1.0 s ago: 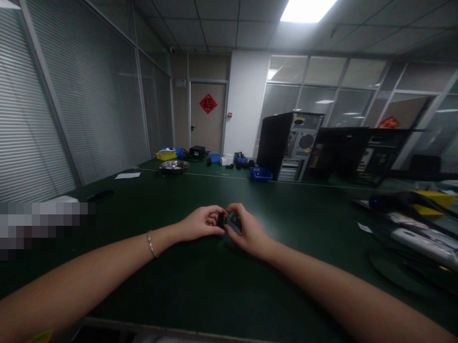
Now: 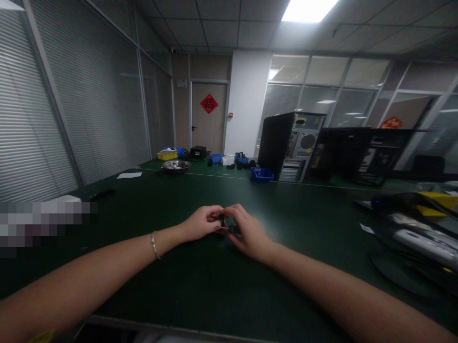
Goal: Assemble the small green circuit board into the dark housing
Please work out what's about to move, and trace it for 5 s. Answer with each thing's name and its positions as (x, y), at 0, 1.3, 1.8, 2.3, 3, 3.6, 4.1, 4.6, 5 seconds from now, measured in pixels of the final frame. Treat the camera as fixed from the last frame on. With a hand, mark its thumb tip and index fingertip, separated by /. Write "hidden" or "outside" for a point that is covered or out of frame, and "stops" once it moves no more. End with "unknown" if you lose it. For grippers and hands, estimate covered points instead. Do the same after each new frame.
small green circuit board: hidden (223, 217) (221, 222) (224, 226) (223, 229) (223, 224) stops
left hand: (224, 227)/(230, 220) (221, 218)/(229, 213) (219, 223)/(229, 220) (222, 226)/(229, 223) (221, 229)/(228, 227) (222, 227)/(228, 222) (222, 223)/(229, 219) stops
right hand: (231, 234)/(222, 216) (231, 219)/(232, 229) (229, 226)/(232, 235) (230, 228)/(235, 238) (230, 232)/(237, 240) (231, 229)/(232, 234) (232, 225)/(231, 231) stops

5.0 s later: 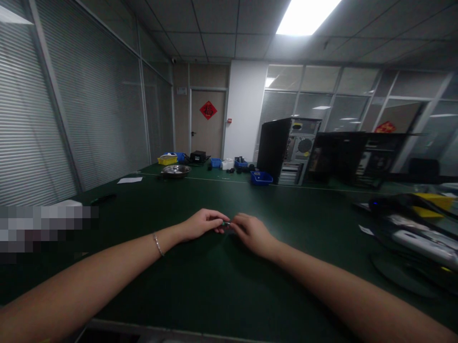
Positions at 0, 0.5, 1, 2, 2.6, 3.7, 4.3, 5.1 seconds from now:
small dark housing: (225, 225) (226, 224) (226, 226) (227, 225) (226, 225) (222, 220) (223, 215) (224, 222)

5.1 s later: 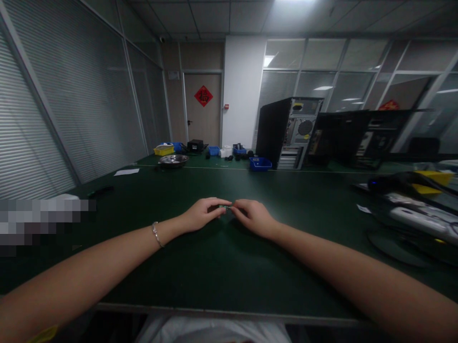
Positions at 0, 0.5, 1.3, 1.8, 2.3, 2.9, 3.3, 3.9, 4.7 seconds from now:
left hand: (225, 211)/(232, 205) (225, 209)/(232, 205) (224, 209)/(232, 205) (222, 209)/(230, 203) (226, 218)/(231, 213) (223, 209)/(221, 208) (221, 207)/(224, 203) stops
right hand: (233, 210)/(233, 215) (233, 210)/(233, 215) (232, 209)/(233, 215) (234, 207)/(234, 213) (233, 208)/(233, 213) (230, 228)/(226, 224) (232, 224)/(228, 224) (226, 229)/(230, 222) (224, 228)/(227, 221)

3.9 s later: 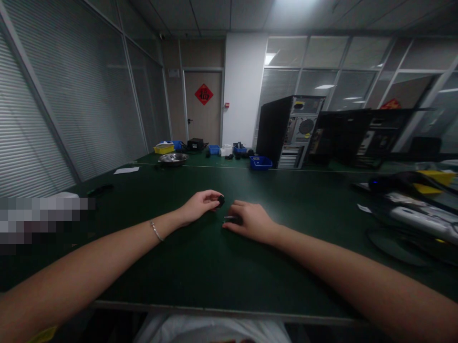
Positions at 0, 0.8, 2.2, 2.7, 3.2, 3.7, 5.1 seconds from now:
left hand: (221, 204)/(225, 197) (221, 205)/(225, 198) (227, 211)/(232, 203) (223, 209)/(227, 202) (225, 211)/(229, 203) (225, 209)/(231, 205) (225, 214)/(231, 206)
right hand: (226, 227)/(230, 220) (225, 226)/(227, 219) (229, 215)/(223, 207) (233, 203)/(233, 200) (233, 207)/(234, 214) stops

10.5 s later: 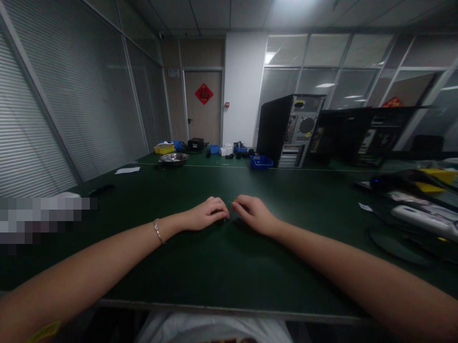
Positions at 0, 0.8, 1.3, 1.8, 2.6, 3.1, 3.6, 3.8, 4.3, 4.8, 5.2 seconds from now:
small dark housing: (221, 215) (219, 215) (217, 214) (217, 212) (224, 208) (223, 208) (227, 206) (226, 207) (223, 208) (224, 204) (226, 202)
thin metal hand tool: hidden (231, 214) (233, 223) (237, 213) hidden hidden hidden hidden hidden hidden hidden
left hand: (228, 215)/(230, 220) (222, 227)/(226, 214) (221, 225)/(225, 213) (222, 225)/(226, 212) (227, 219)/(227, 206) (229, 222)/(229, 207) (228, 207)/(229, 202) (228, 211)/(229, 201) (225, 216)/(229, 206) (225, 211)/(231, 204) (225, 207)/(230, 202)
right hand: (234, 206)/(234, 212) (232, 225)/(230, 219) (236, 221)/(232, 221) (239, 218)/(231, 214) (231, 215)/(228, 207) (229, 214)/(225, 206) (230, 212)/(224, 203) (228, 216)/(221, 205) (230, 211)/(228, 206) (233, 207)/(236, 214) (233, 209)/(234, 213)

